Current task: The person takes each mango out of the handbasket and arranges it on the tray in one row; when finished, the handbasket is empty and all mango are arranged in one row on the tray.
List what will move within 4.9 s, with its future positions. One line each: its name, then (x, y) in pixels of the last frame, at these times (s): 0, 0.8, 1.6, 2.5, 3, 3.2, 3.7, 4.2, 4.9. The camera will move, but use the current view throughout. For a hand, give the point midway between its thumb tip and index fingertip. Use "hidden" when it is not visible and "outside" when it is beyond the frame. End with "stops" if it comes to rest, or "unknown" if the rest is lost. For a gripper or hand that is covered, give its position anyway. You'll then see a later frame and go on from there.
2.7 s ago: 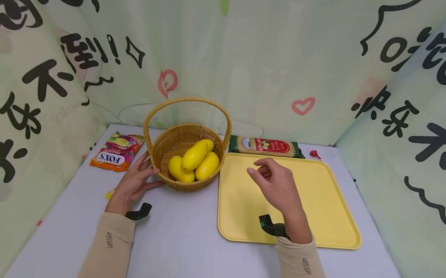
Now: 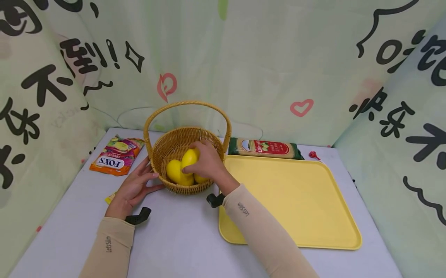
yellow mango: (191, 160) (200, 162) (234, 166) (235, 167) (234, 172) (235, 174) (233, 178) (232, 178) (236, 179)
right hand: (193, 158) (205, 162) (239, 168) (241, 170) (239, 172) (239, 173) (237, 177) (236, 177) (239, 175)

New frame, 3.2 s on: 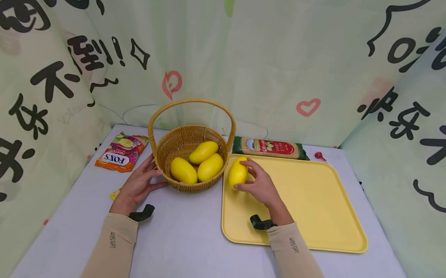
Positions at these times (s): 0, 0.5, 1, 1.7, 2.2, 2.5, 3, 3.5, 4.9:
yellow mango: (238, 174) (237, 177) (236, 177) (239, 179) (243, 180) (245, 180) stops
right hand: (243, 173) (240, 176) (239, 177) (243, 175) (247, 174) (248, 174) (250, 167) (224, 159) (207, 171)

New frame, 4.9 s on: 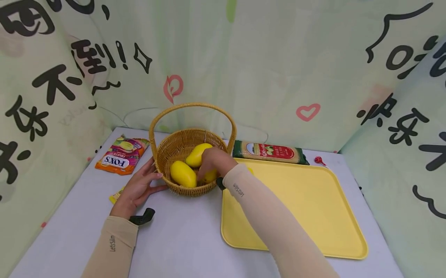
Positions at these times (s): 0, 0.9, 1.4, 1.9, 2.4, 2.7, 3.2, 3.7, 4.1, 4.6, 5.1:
yellow mango: (210, 174) (211, 173) (211, 173) (210, 173) (208, 170) (207, 166) (209, 167) (217, 171) (229, 174) (242, 176) (254, 173)
right hand: (207, 174) (209, 174) (209, 173) (208, 172) (206, 168) (206, 165) (210, 166) (221, 172) (234, 176) (247, 178) (258, 174)

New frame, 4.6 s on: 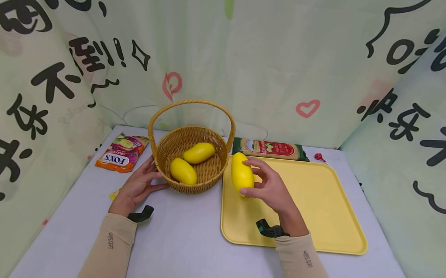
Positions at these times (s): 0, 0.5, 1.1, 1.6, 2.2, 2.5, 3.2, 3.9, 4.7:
yellow mango: (242, 173) (253, 170) (259, 170) (268, 173) (272, 175) (270, 177) (267, 180) stops
right hand: (247, 175) (257, 171) (261, 172) (269, 173) (272, 176) unknown

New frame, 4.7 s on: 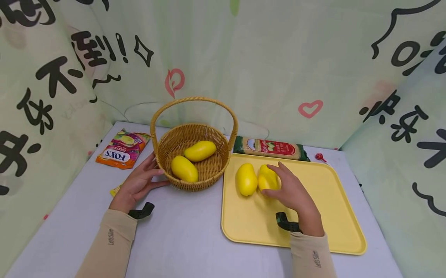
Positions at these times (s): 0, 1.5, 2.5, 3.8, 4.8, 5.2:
yellow mango: (185, 169) (185, 169) (183, 169) (203, 160) (234, 158) (254, 167)
right hand: (269, 177) (188, 164) (187, 169) (209, 158) (242, 155) (262, 165)

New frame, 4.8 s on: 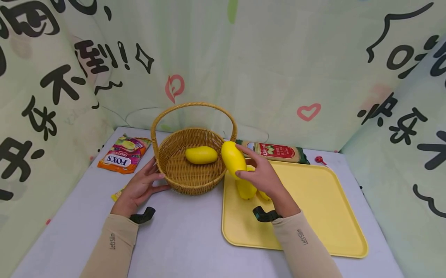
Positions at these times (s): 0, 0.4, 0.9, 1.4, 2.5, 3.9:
yellow mango: (233, 161) (253, 170) (272, 173) (285, 172) (298, 173) (291, 182)
right hand: (241, 158) (262, 168) (280, 171) (294, 170) (301, 172) (292, 182)

